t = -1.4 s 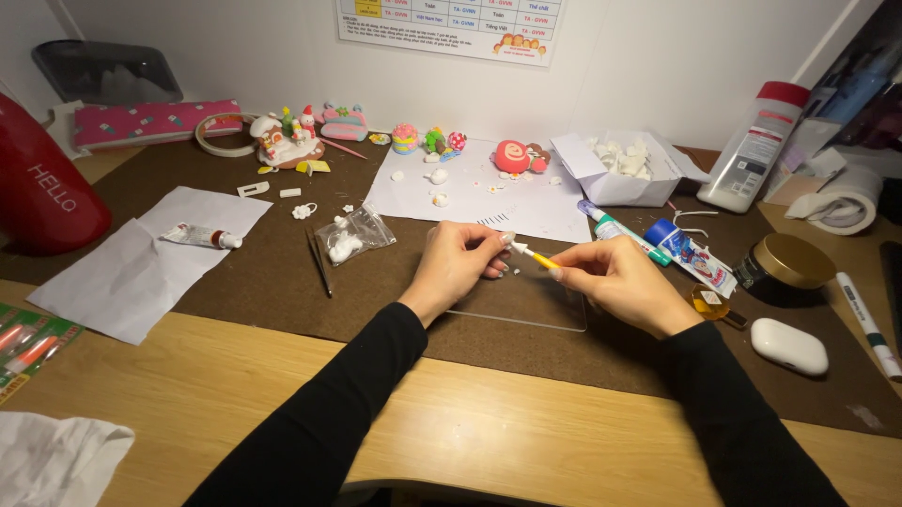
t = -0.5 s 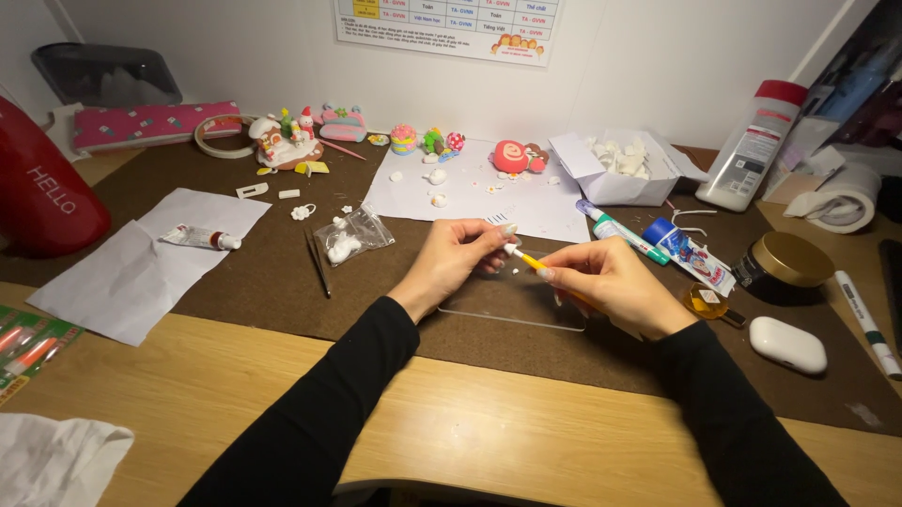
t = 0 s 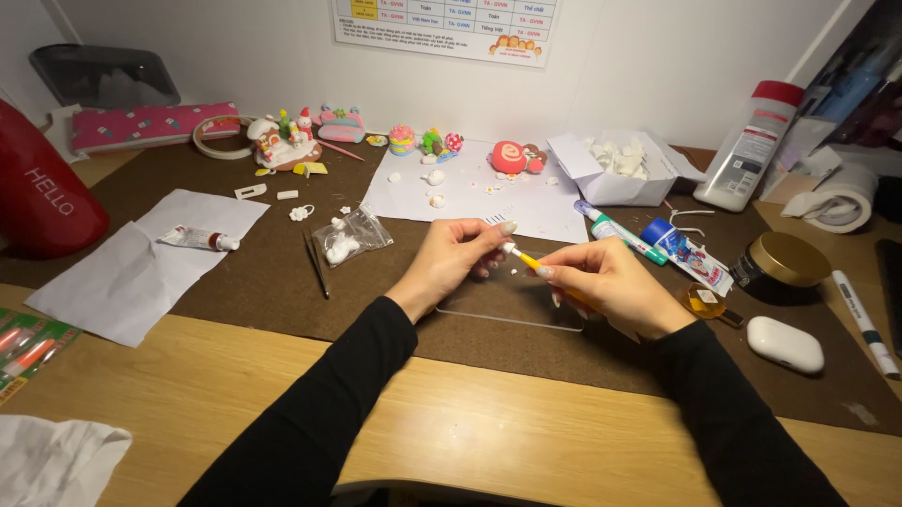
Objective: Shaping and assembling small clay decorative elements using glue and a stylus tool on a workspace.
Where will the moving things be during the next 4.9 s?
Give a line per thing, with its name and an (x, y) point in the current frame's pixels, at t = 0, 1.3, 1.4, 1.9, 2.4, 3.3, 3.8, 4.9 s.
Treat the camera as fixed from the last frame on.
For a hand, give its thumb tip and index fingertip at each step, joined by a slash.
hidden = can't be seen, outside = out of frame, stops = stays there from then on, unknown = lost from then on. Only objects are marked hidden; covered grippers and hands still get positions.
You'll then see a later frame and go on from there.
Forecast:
yellow sculpting stylus: (564, 287) (567, 276) (565, 277) (588, 261) (629, 280) stops
small round white clay piece: (507, 246) (500, 245) (503, 246) (502, 245) (491, 246) (492, 244) (491, 251) (517, 271)
left hand: (509, 229)/(511, 239) (500, 255)/(505, 236) (500, 257)/(507, 238) (499, 245)/(505, 236) (490, 243)/(500, 234) (492, 255)/(493, 243) (490, 257)/(493, 244) (513, 279)/(519, 264)
right hand: (544, 275)/(530, 274) (557, 273)/(544, 270) (556, 277)/(542, 273) (574, 266)/(565, 258) (530, 286)/(514, 262) (518, 298)/(515, 279) (525, 306)/(519, 285) (551, 295)/(539, 261)

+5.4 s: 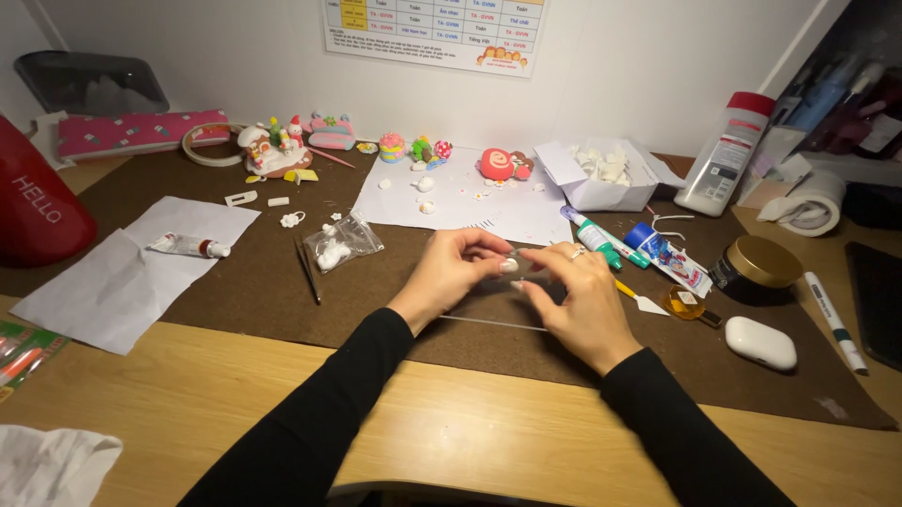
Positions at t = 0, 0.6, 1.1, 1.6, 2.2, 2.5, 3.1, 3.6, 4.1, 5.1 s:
small round white clay piece: (510, 265) (512, 269) (511, 273) (507, 262) (506, 257) (507, 260) (502, 256) (505, 259) (499, 247) (506, 257)
left hand: (505, 267)/(508, 250) (510, 263)/(513, 245) (507, 263)/(513, 245) (501, 258)/(502, 241) (503, 254)/(504, 244) (503, 254)/(504, 245) (498, 245)/(498, 240) (503, 250)/(502, 246) (497, 243)/(503, 237) (504, 251)/(505, 242)
right hand: (525, 284)/(521, 255) (520, 276)/(517, 258) (518, 276)/(515, 262) (526, 282)/(522, 274) (512, 246)/(513, 241) (510, 248)/(509, 242) (537, 325)/(542, 324) (519, 325)/(543, 333) (503, 250)/(500, 238) (512, 260)/(509, 235)

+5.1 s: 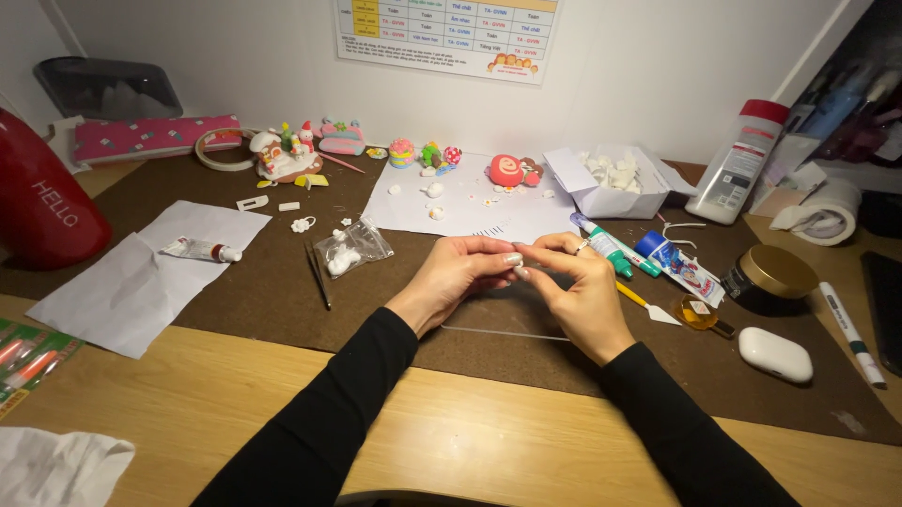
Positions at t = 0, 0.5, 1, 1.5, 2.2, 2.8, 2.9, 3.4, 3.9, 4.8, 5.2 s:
green and white glue bottle: (609, 252) (607, 250) (596, 226) (548, 249) (545, 252) (554, 246) (546, 252) (543, 254) (551, 251) (541, 260) (572, 243)
left hand: (515, 259)/(516, 250) (512, 256)/(516, 251) (520, 284)/(524, 260) (520, 280)/(523, 260) (521, 285)/(525, 261) (523, 282)/(525, 261) (522, 282)/(525, 261) (521, 285)/(521, 258) (525, 287)/(523, 261) stops
right hand: (523, 268)/(520, 243) (636, 256)/(632, 251) (589, 246)/(601, 219) (534, 264)/(551, 227) (534, 263)/(550, 237) (539, 259)/(557, 233) (535, 261)/(555, 236) (525, 269)/(547, 245) (538, 261)/(557, 236) (526, 275)/(546, 252) (560, 254)/(577, 233)

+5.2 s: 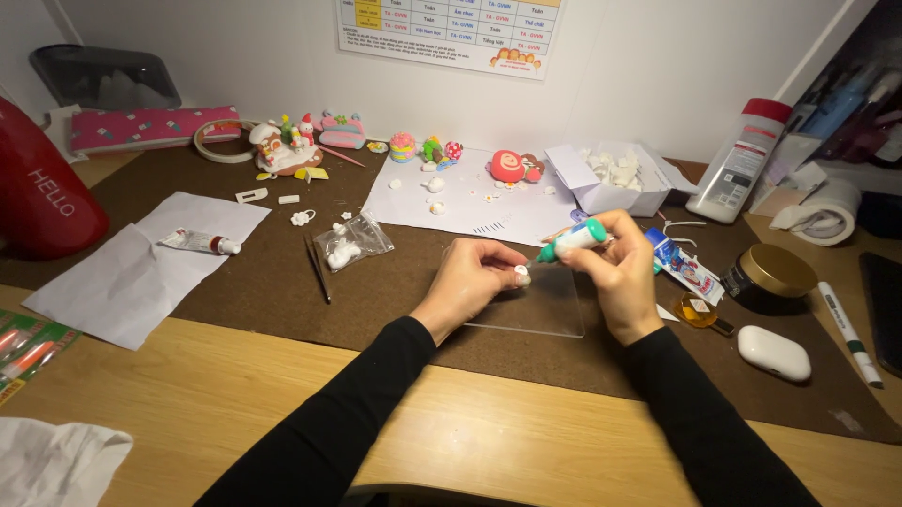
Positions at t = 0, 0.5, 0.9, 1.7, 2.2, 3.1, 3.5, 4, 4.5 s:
green and white glue bottle: (574, 239) (573, 240) (554, 252) (609, 223) (603, 227) (585, 256) (587, 258) (576, 261) (576, 261)
left hand: (525, 285)/(527, 264) (525, 284)/(530, 260) (524, 282)/(527, 259) (524, 281)/(527, 257) (514, 279)/(517, 262) (507, 273)/(518, 257) (506, 280)/(512, 266) (504, 269)/(508, 258) (503, 266)/(508, 261)
right hand: (561, 250)/(578, 229) (561, 248)/(578, 229) (541, 260)/(560, 237) (594, 225)/(610, 213) (587, 228)/(604, 217) (572, 265)/(587, 257) (577, 270)/(593, 251) (594, 248)/(602, 248) (584, 247)/(586, 254)

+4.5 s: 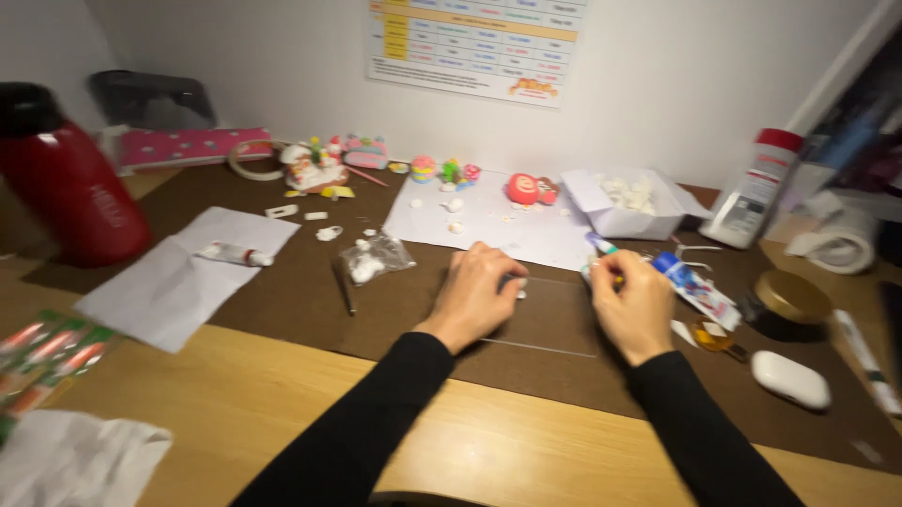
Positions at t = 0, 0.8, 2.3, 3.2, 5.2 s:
crumpled white tissue: (82, 461) (82, 461) outside (106, 503) hidden
left hand: (519, 284)/(524, 279) (516, 292)/(522, 275) outside outside unknown
right hand: (598, 267)/(600, 274) (324, 337)/(308, 294) (143, 436)/(109, 439) (132, 436)/(105, 424) unknown

